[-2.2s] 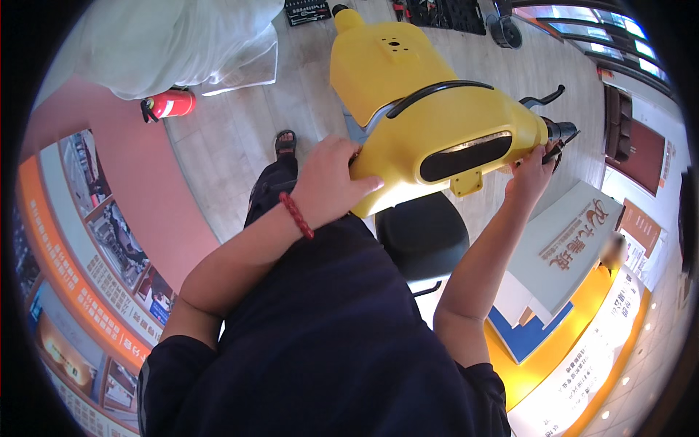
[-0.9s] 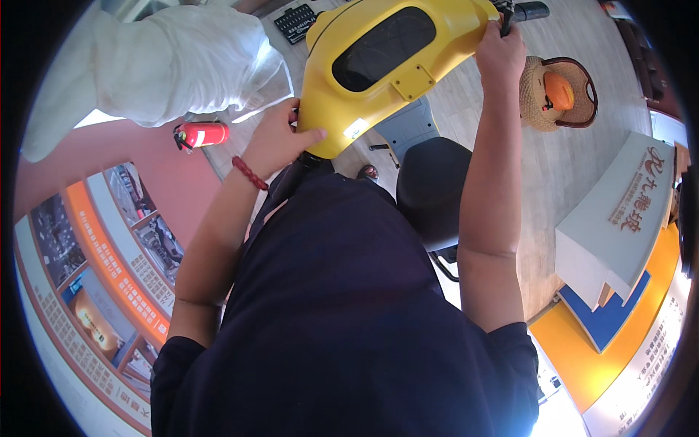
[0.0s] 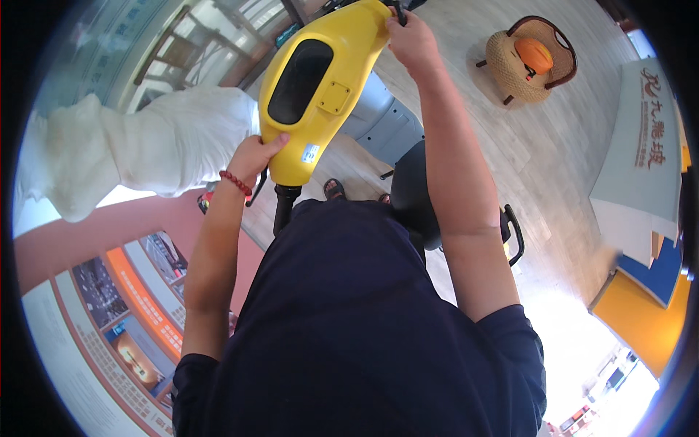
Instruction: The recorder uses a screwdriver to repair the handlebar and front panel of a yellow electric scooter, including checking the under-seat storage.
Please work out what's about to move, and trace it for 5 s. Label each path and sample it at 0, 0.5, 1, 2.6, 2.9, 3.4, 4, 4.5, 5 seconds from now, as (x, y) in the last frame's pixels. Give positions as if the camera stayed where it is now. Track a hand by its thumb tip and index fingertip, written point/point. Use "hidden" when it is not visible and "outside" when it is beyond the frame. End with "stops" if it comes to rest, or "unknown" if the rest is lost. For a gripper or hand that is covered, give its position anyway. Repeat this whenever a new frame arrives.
black-handled screwdriver: (398, 10) (397, 7) outside outside outside outside outside (453, 45) (386, 145)
yellow scooter handlebar with dashboard cover: (315, 90) (315, 89) (328, 92) (379, 87) (384, 89) (380, 92) (372, 92) (349, 88) (290, 87)
left hand: (288, 136)/(283, 147) (285, 144)/(275, 150) (293, 149)/(280, 149) (296, 153)/(285, 153) (301, 156)/(290, 153) (286, 160)/(279, 153) (288, 164)/(277, 153) (292, 164)/(278, 149) (272, 146)/(273, 143)
right hand: (388, 16)/(389, 15) (388, 19)/(393, 14) outside (347, 6)/(366, 11) (354, 3)/(372, 7) (358, 0)/(377, 6) (340, 6)/(357, 5) (421, 52)/(418, 42) (374, 148)/(366, 145)

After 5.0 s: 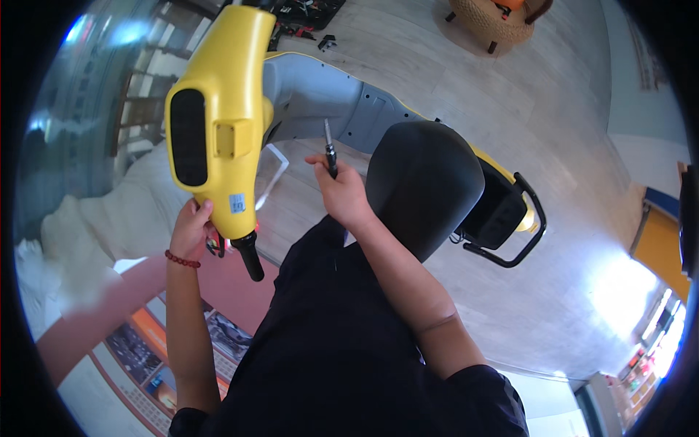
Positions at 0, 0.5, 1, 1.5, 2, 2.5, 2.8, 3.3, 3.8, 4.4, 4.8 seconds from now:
black-handled screwdriver: (331, 155) (332, 152) (330, 165) (327, 173) (328, 168) (330, 165) (334, 164) (333, 163) (324, 159) (327, 163) (326, 156)
yellow scooter handlebar with dashboard cover: (214, 129) (198, 132) (198, 135) (197, 134) (198, 132) (195, 133) (187, 136) (211, 132) (207, 131) (215, 123) (218, 119)
left hand: (211, 201)/(217, 193) (202, 206)/(212, 193) (204, 210)/(214, 196) (207, 210)/(215, 198) (206, 208)/(214, 195) (201, 210)/(210, 197) (139, 182)/(136, 166) (250, 55)/(238, 9) (252, 38)/(217, 8) (245, 41)/(211, 13) (249, 40)/(224, 22)
right hand: (317, 164)/(309, 162) (322, 161)/(316, 157) (321, 172)/(314, 166) (317, 180)/(311, 171) (322, 180)/(319, 178) (325, 176)/(319, 175) (328, 178)/(321, 178) (330, 174)/(322, 172) (323, 168)/(314, 168) (327, 175)/(322, 168) (326, 170)/(323, 161)

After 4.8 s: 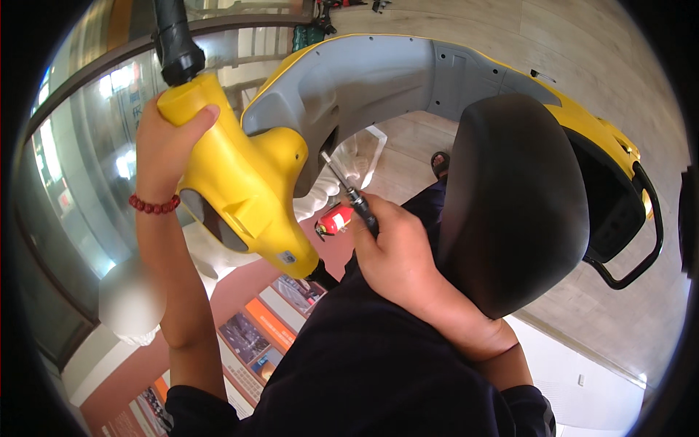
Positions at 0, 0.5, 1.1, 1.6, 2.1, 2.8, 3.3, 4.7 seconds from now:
black-handled screwdriver: (359, 203) (370, 186) (377, 188) (390, 180) (390, 185) (371, 189) (388, 176) (290, 172)
yellow scooter handlebar with dashboard cover: (235, 188) (238, 191) (241, 188) (257, 173) (254, 174) (248, 178) (255, 174) (291, 137)
left hand: (211, 107)/(185, 94) (220, 104)/(198, 88) (212, 232)/(199, 211) (284, 247)/(287, 237) (276, 239)/(281, 233) (267, 236)/(272, 221) (273, 235)/(281, 227) (292, 237)/(296, 220)
right hand: (360, 223)/(357, 208) (361, 211)/(358, 206) (361, 213)/(360, 217) (375, 206)/(373, 208) (377, 212)/(375, 216) (363, 217)/(363, 215) (378, 202)/(378, 206) (293, 197)/(304, 179)

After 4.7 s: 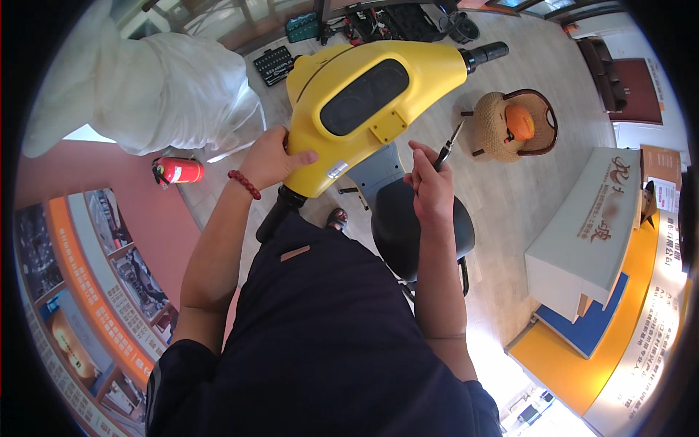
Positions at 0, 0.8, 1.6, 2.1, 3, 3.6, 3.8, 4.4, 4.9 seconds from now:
black-handled screwdriver: (444, 152) (435, 141) (432, 143) (428, 136) (425, 135) (454, 186) (462, 204) stops
yellow scooter handlebar with dashboard cover: (367, 104) (386, 111) (384, 112) (379, 108) (376, 107) (369, 103) (366, 101) (358, 99) (354, 98)
left hand: (316, 157)/(290, 144) (319, 169)/(297, 148) (288, 204)/(277, 159) (298, 212)/(270, 169) (298, 208)/(268, 164) (293, 208)/(266, 163) (292, 207)/(266, 163) (290, 207)/(262, 164) (278, 203)/(260, 162)
right hand: (416, 152)/(407, 147) (402, 141)/(406, 130) (405, 140)/(405, 128) (402, 136)/(400, 122) (400, 135)/(397, 122) (433, 187)/(428, 179) (444, 202)/(441, 194) stops

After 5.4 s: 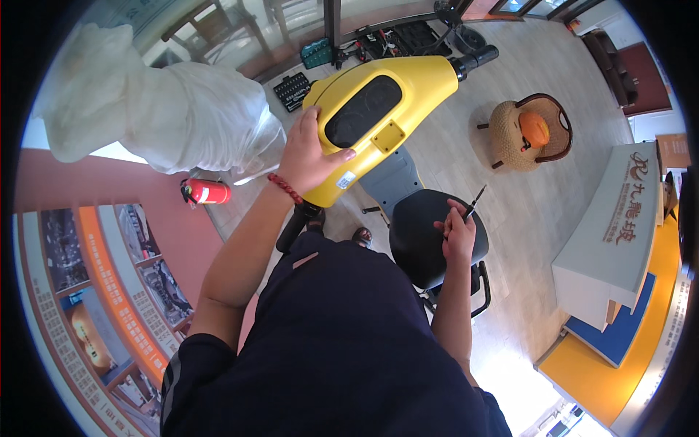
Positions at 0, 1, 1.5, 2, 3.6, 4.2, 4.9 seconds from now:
black-handled screwdriver: (471, 209) (465, 210) (464, 207) (462, 207) (464, 213) (454, 235) (351, 309)
left hand: (345, 150)/(317, 107) (354, 125)/(344, 84) (514, 399)/(561, 386) (484, 428)/(509, 418) (306, 191)/(293, 164) (345, 251)/(339, 221) (342, 339)/(347, 338)
right hand: (453, 208)/(448, 201) (450, 208)/(446, 201) (448, 207)/(442, 201) (447, 206)/(441, 200) (449, 208)/(439, 205) (442, 236)/(416, 230) outside

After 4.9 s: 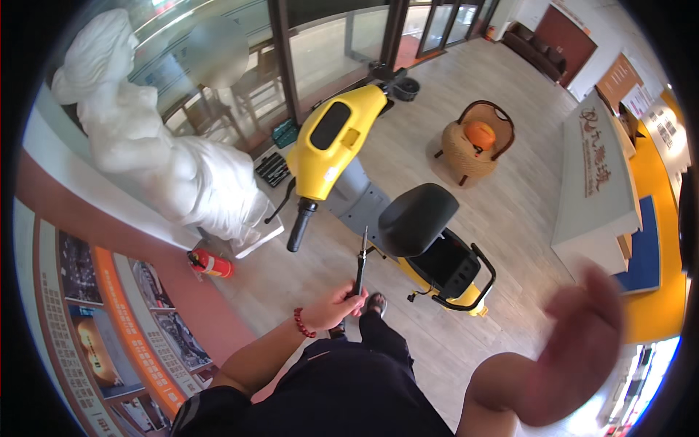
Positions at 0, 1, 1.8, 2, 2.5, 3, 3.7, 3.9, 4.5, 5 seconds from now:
black-handled screwdriver: (360, 268) (500, 378) (558, 373) (575, 363) (589, 325) (613, 289) (638, 220) (639, 214) (632, 204) (632, 204)
left hand: (361, 301)/(365, 300) (489, 396)/(490, 397) (552, 384)/(549, 386) (570, 370)/(567, 373) (585, 332)/(585, 333) (611, 297)/(610, 297) (636, 225)/(635, 222) (637, 218)/(636, 215) (632, 209)/(631, 206) (633, 209)/(632, 206)
right hand: (543, 331)/(548, 300) (494, 432)/(496, 427) (520, 419)/(520, 418) (483, 433)/(479, 433) (490, 407)/(487, 407) (559, 361)/(556, 361) (574, 341)/(571, 342) (586, 323)/(582, 324) (589, 307)/(586, 308) (605, 279)/(603, 279)

